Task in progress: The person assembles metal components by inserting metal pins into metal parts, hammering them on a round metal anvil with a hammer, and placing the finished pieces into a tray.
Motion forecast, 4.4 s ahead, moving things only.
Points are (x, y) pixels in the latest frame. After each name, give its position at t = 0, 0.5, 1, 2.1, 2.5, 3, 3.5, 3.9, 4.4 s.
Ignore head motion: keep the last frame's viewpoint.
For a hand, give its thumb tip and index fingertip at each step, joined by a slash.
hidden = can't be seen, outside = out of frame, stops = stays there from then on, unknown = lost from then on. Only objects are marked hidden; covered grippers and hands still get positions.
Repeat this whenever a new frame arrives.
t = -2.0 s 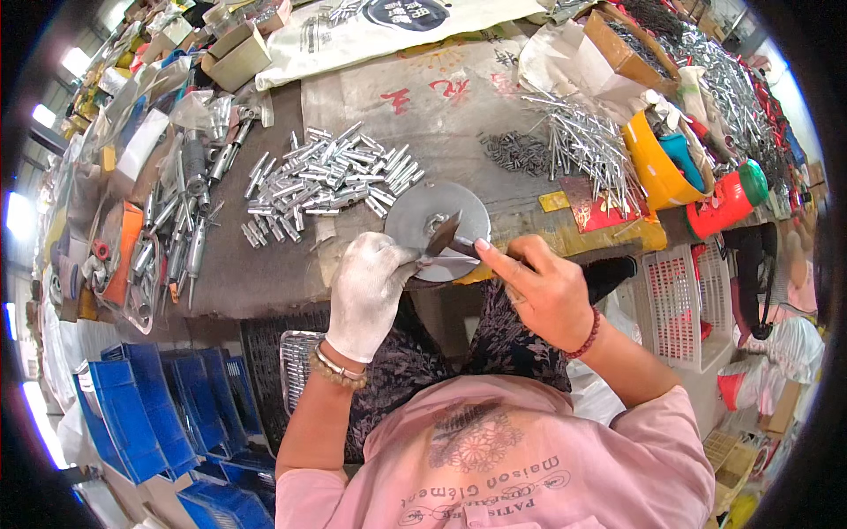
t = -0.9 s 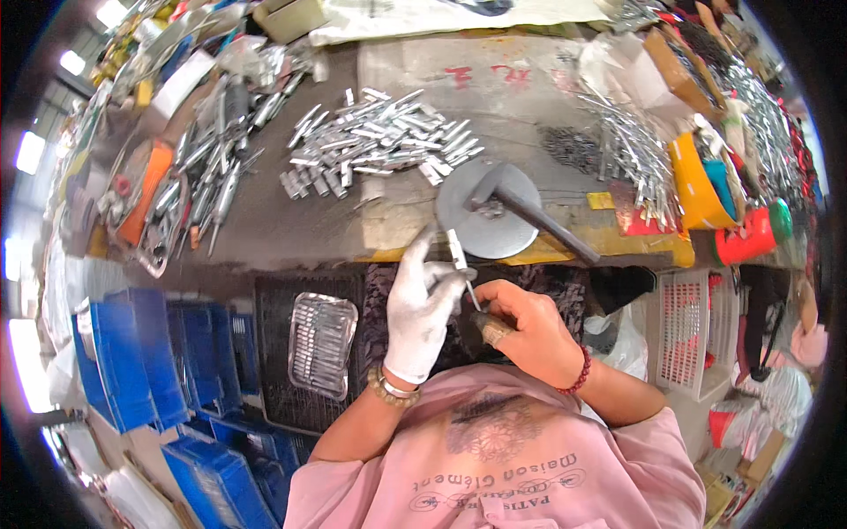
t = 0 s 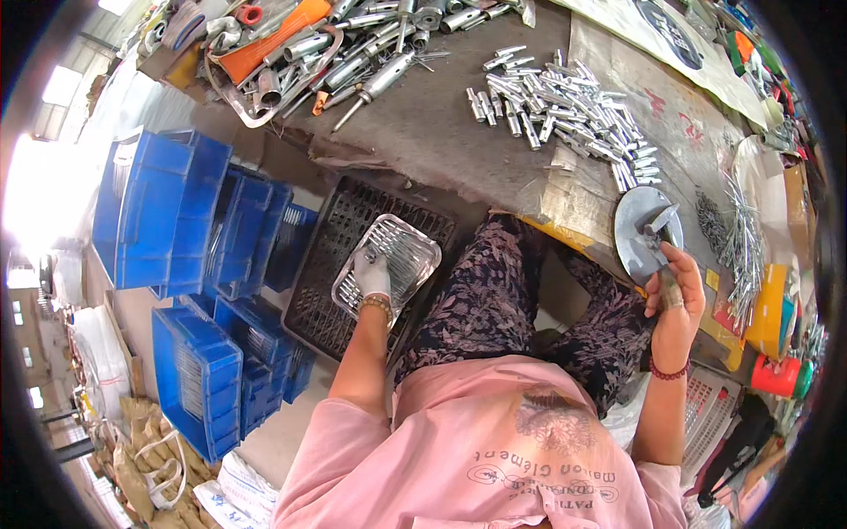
silver cylindrical metal part: hidden hidden hidden (595, 235) (608, 242) (607, 248) stops
thin silver metal rod: hidden hidden hidden (700, 261) (639, 262) (634, 263) (629, 261) (634, 263) (635, 265)
left hand: (380, 257)/(365, 246) (366, 167)/(355, 151) (440, 128)/(432, 70) (589, 240)/(594, 231) (596, 244)/(601, 237) (595, 250)/(604, 242) stops
right hand: (663, 283)/(663, 245) (642, 281)/(641, 255) (646, 325)/(657, 293) (675, 270)/(695, 249) (648, 287)/(654, 281) (650, 285)/(652, 285) (648, 279)/(648, 275) (696, 245)/(702, 237) (686, 236)/(697, 230)

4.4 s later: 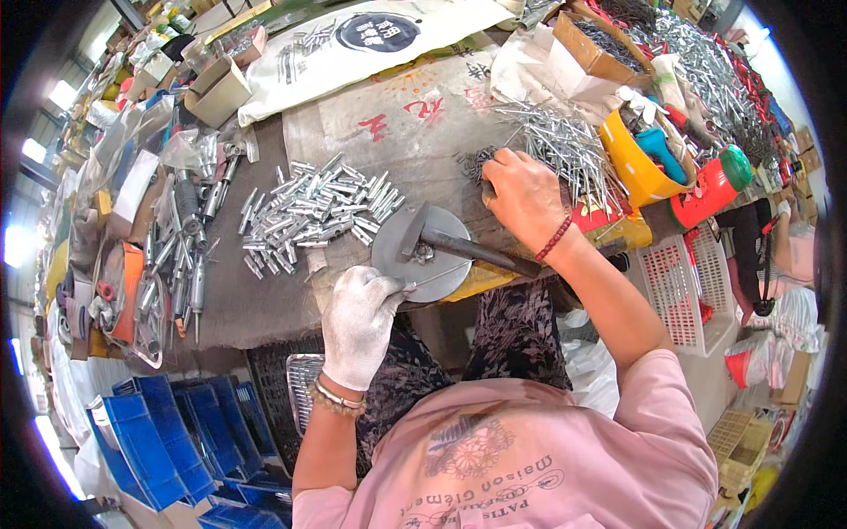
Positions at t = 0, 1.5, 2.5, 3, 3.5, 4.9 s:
dark steel hammer: (461, 247) (446, 239) stops
silver cylindrical metal part: (405, 287) (410, 283) (409, 285) (411, 282) (346, 325) hidden
thin silver metal rod: (441, 274) (442, 276) (439, 273) (434, 312) (383, 356) hidden
left hand: (398, 296)/(398, 289) (400, 292)/(401, 283) (403, 293)/(400, 286) (404, 313)/(376, 277) (360, 344)/(324, 319) (220, 367)/(213, 357)
right hand: (489, 196)/(493, 182) (474, 264)/(453, 230) (477, 258)/(450, 235) (454, 342)/(449, 325) (466, 296)/(446, 271) (602, 248)/(602, 232)

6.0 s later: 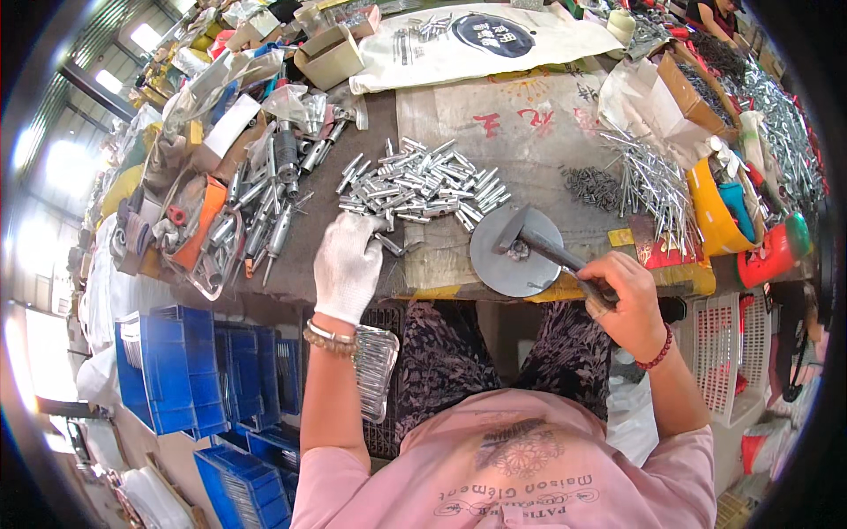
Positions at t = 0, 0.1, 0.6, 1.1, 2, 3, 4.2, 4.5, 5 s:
silver cylindrical metal part: (388, 243) (392, 244) (461, 264) (491, 277) stops
thin silver metal rod: (568, 271) (558, 275) (514, 274) (515, 275) (506, 278) (524, 277) stops
left hand: (373, 242)/(380, 228) (376, 242)/(383, 226) (450, 270)/(450, 262) (482, 284)/(482, 276) (482, 285)/(483, 278) stops
right hand: (590, 296)/(587, 276) (581, 298)/(575, 275) (541, 292)/(536, 277) (541, 289)/(542, 283) (528, 286)/(532, 283) (569, 198)/(566, 187) (544, 267)/(536, 233) (569, 282)/(557, 242) (560, 272)/(544, 247)

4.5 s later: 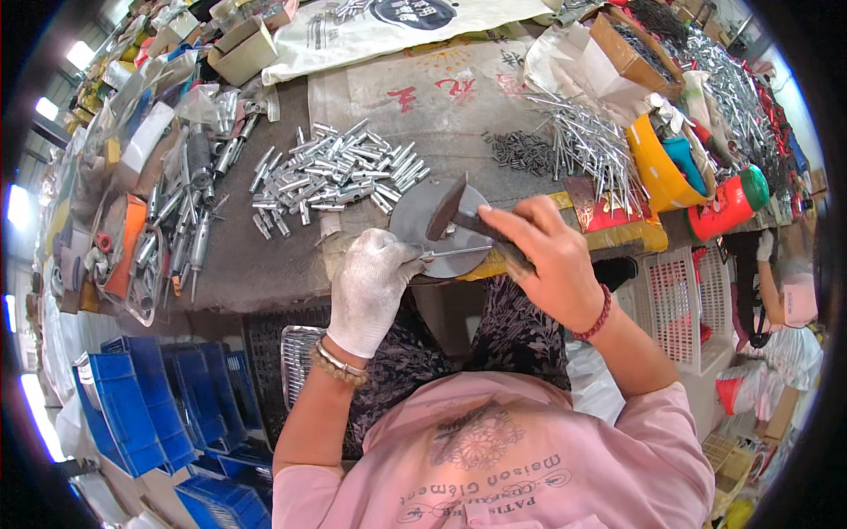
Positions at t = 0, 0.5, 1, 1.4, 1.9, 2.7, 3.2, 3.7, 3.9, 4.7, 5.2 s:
silver cylindrical metal part: (423, 257) (423, 259) (429, 255) (407, 274) (307, 375) hidden hidden hidden hidden hidden hidden
thin silver metal rod: (462, 250) (457, 251) (450, 288) (431, 312) (334, 384) hidden hidden hidden hidden hidden hidden
silver cylindrical metal part: hidden hidden hidden hidden hidden hidden (251, 239) (328, 243) (404, 251) (420, 252) (420, 258)
left hand: (415, 267)/(412, 257) (417, 271)/(416, 258) (408, 283)/(397, 252) (417, 296)/(383, 259) (317, 377)/(303, 372) (236, 345)/(232, 343) (259, 243)/(234, 208) (336, 256)/(331, 227) (404, 262)/(415, 230) (410, 262)/(410, 250) (405, 267)/(411, 254)
right hand: (505, 254)/(485, 212) (494, 244)/(473, 220) (468, 323)/(462, 295) (449, 344)/(435, 314) (499, 262)/(476, 241) (490, 280)/(471, 262) (503, 304)/(487, 280) (560, 171)/(554, 169) (562, 179)/(559, 175) (470, 262)/(472, 261) (466, 264)/(468, 263)

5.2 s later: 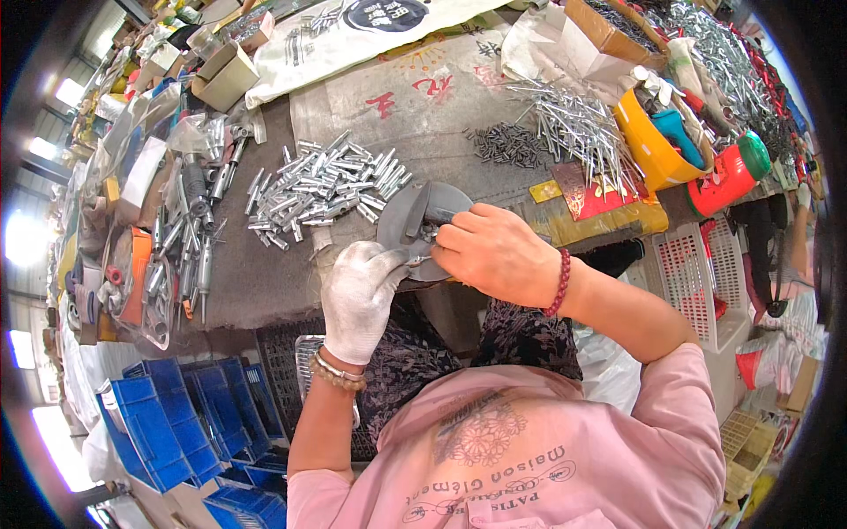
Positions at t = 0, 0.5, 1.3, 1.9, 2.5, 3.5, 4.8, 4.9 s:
dark steel hammer: (447, 218) (447, 218) (447, 218) (447, 218) (453, 219) (466, 239) (464, 213) (460, 214)
thin silver metal rod: (426, 258) (452, 262) (436, 259) (432, 258) (447, 250) (452, 253) (452, 247) (451, 245)
right hand: (456, 264)/(458, 264) (481, 199)/(474, 188) (444, 252)/(430, 238) (441, 255)/(425, 248) (473, 234)/(457, 204) (506, 264)/(468, 229) (495, 229)/(475, 203) (501, 239)/(473, 204)

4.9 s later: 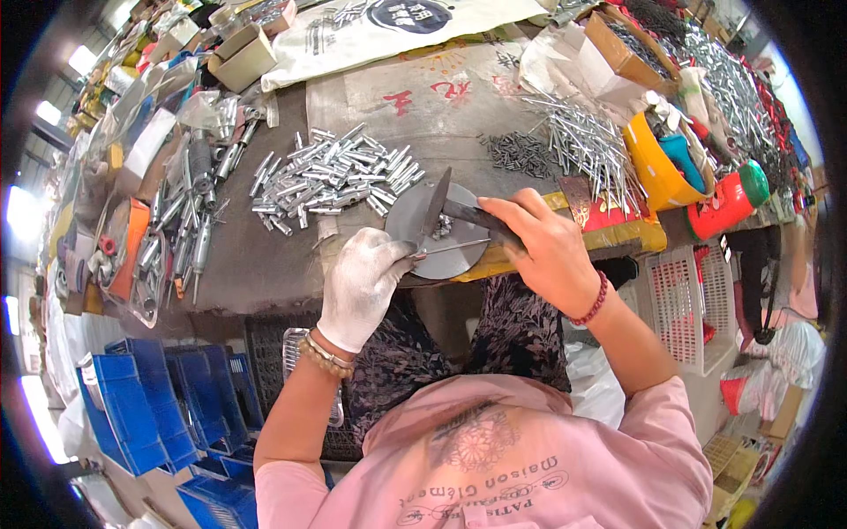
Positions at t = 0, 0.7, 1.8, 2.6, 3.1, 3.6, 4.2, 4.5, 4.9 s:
dark steel hammer: (470, 216) (479, 224) (475, 205) (480, 205) (463, 247) (461, 248) (457, 240) (458, 255) (464, 230)
thin silver metal rod: (457, 246) (456, 242) (450, 250) (454, 241) (446, 255) (445, 261) (438, 249) (465, 244) (451, 260)
right hand: (507, 244)/(484, 206) (515, 252)/(482, 210) (490, 251)/(483, 243) (503, 232)/(484, 193) (503, 276)/(459, 239) (497, 278)/(457, 241) (492, 272)/(454, 237) (491, 284)/(450, 250) (497, 257)/(465, 220)

